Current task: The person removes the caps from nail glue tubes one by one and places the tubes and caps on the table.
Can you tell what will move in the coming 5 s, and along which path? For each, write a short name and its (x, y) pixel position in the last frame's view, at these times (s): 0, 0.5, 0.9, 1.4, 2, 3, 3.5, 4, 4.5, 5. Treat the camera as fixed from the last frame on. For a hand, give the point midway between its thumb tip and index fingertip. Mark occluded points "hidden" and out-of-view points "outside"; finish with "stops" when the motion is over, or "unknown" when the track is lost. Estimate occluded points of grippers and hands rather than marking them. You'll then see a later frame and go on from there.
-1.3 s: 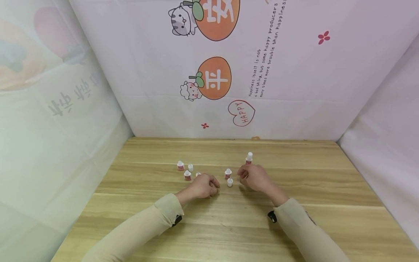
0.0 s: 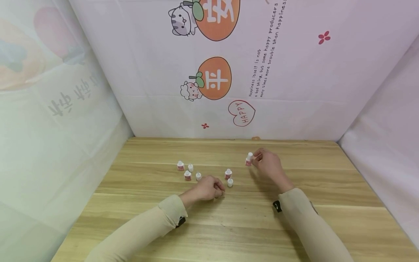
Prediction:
small pink-labelled nail glue bottle: (249, 162) (248, 162) (248, 164) (248, 167) (246, 171) (241, 181) (239, 186) (236, 187) (232, 189) (230, 189)
white glue cap with brush: (250, 155) (250, 155) (250, 156) (250, 160) (248, 165) (243, 174) (241, 179) (238, 181) (233, 182) (232, 182)
right hand: (257, 158) (253, 156) (253, 157) (254, 161) (252, 166) (247, 176) (244, 181) (240, 182) (236, 183) (235, 184)

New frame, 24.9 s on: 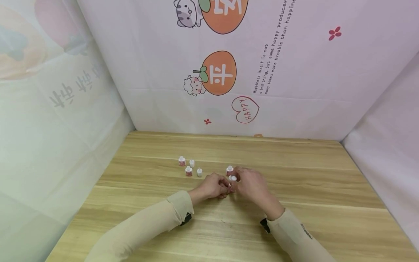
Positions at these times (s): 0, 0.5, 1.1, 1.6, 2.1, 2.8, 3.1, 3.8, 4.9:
white glue cap with brush: (234, 178) (234, 178) (234, 177) (235, 176) (239, 172) (246, 173) (248, 176) (251, 178) (245, 183)
left hand: (233, 190) (233, 191) (233, 190) (234, 191) (234, 190) (233, 190) (233, 190) (233, 191) (223, 190)
right hand: (234, 179) (234, 179) (235, 180) (236, 178) (239, 175) (247, 175) (249, 177) (251, 178) (247, 184)

